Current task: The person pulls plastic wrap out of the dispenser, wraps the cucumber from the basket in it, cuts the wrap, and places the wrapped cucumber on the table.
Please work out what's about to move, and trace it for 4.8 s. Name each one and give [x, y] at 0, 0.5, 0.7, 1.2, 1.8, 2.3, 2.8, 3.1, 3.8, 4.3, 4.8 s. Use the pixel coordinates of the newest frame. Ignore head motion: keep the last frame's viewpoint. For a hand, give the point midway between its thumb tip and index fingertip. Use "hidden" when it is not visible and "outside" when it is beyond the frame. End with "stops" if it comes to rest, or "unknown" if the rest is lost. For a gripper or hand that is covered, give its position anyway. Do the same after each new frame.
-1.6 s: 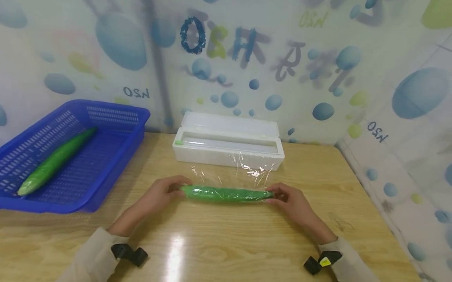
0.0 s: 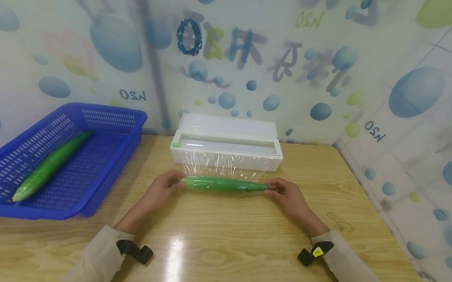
green cucumber with clear plastic wrap: [225, 185] [222, 179] [222, 177] [224, 173] [223, 169] [224, 169] [223, 172] [223, 174] stops
left hand: [181, 180] [181, 179] [181, 176] [180, 175] [181, 167] [181, 169] [182, 171] [181, 172] [176, 167] [169, 142] [177, 144]
right hand: [261, 188] [262, 186] [262, 184] [261, 179] [262, 178] [262, 176] [261, 179] [260, 181] [260, 181] [257, 171] [216, 154]

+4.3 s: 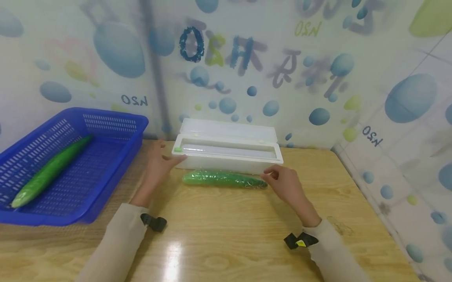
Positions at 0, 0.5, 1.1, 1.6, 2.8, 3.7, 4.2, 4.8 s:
small green slide cutter: [178, 150] [178, 150] [178, 150] [177, 151] [182, 150] [185, 151] [188, 151] [190, 151]
right hand: [258, 175] [218, 158] [179, 150] [175, 152] [182, 153] [186, 154] [188, 154] [191, 154]

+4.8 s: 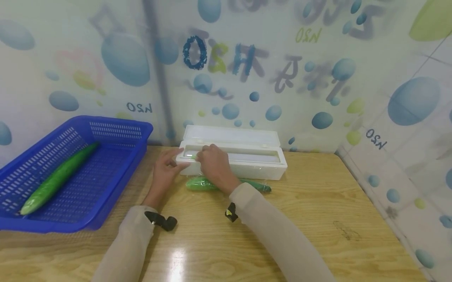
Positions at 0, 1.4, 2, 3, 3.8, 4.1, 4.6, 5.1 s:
small green slide cutter: [194, 156] [202, 158] [213, 158] [225, 159] [228, 159] [229, 159] [240, 160] [241, 160]
right hand: [195, 159] [200, 159] [212, 160] [224, 160] [228, 159] [229, 159] [239, 161] [239, 160]

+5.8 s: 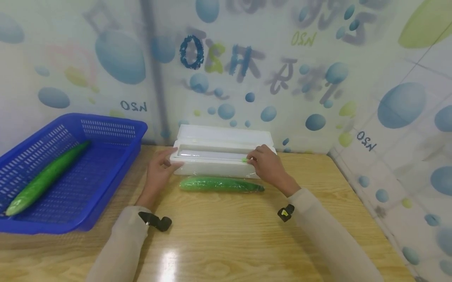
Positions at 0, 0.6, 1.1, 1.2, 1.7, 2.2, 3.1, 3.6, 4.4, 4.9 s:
small green slide cutter: [245, 161] [251, 161] [255, 161] [255, 161] [265, 161] [268, 162] [272, 161] [275, 161] stops
right hand: [245, 160] [251, 161] [254, 161] [255, 161] [265, 161] [268, 161] [272, 161] [275, 160] [260, 188] [256, 189]

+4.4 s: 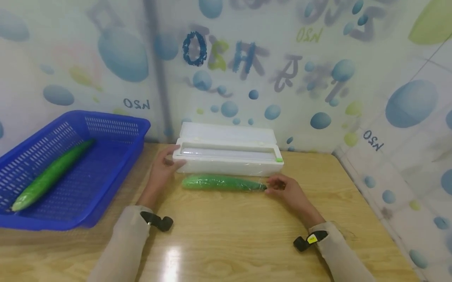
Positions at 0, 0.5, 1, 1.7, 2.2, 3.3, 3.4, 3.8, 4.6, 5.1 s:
green cucumber with clear plastic wrap: [224, 183] [224, 182] [224, 183] [222, 191] [223, 196] [222, 198] [222, 197] [222, 197] [224, 199] [224, 202]
left hand: [177, 154] [177, 153] [177, 153] [171, 156] [173, 187] [180, 196] stops
right hand: [263, 187] [259, 188] [259, 190] [260, 199] [262, 204] stops

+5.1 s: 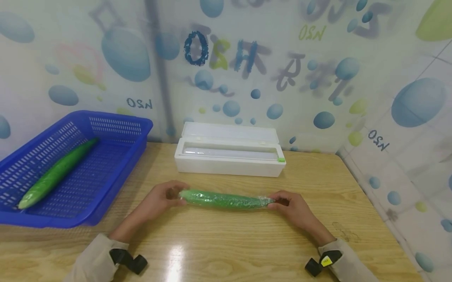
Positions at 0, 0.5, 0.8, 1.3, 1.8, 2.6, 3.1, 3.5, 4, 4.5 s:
green cucumber with clear plastic wrap: [225, 201] [225, 202] [225, 203] [225, 202] [226, 200] [225, 197] [226, 192] [223, 184] stops
left hand: [183, 194] [183, 197] [184, 197] [184, 197] [183, 197] [184, 194] [183, 184] [180, 176] [178, 178] [180, 174]
right hand: [264, 203] [263, 200] [263, 203] [262, 204] [263, 205] [263, 203] [262, 193] [261, 183] [257, 184] [258, 186]

